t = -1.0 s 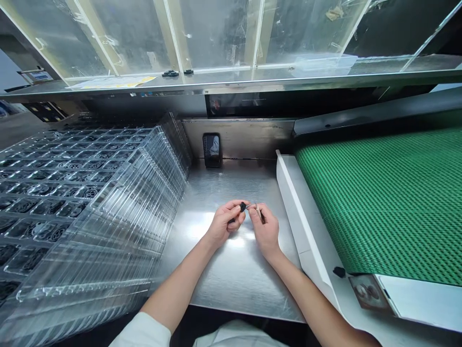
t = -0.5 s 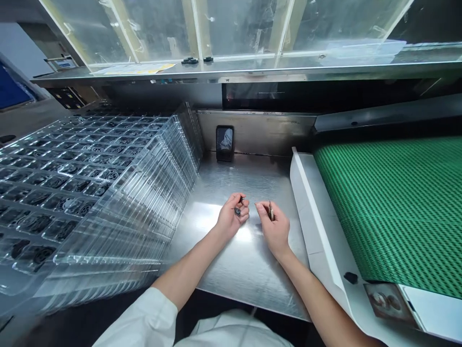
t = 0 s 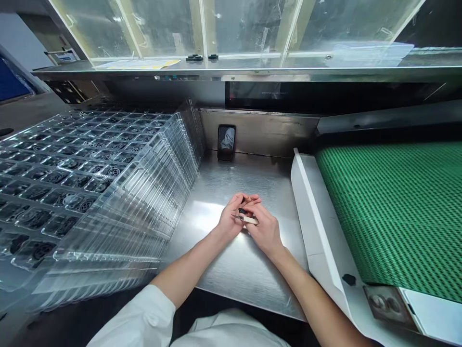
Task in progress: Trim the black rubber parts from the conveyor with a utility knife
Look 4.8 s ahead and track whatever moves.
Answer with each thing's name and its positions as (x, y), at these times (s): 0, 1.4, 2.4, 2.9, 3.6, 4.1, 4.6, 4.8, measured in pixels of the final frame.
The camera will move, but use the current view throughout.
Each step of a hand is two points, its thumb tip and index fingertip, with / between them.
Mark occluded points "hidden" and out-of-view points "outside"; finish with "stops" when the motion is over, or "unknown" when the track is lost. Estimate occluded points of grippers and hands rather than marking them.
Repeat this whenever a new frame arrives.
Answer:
small black rubber part: (243, 208) (252, 206) (256, 203) (248, 197) stops
slim metal utility knife: (248, 220) (269, 210) (273, 206) (260, 208) stops
left hand: (245, 196)/(245, 199) (254, 201)/(257, 200) (257, 202)/(260, 200) (249, 196)/(250, 192) stops
right hand: (247, 216)/(242, 212) (258, 205)/(255, 207) (260, 205)/(257, 209) (257, 205)/(254, 213) stops

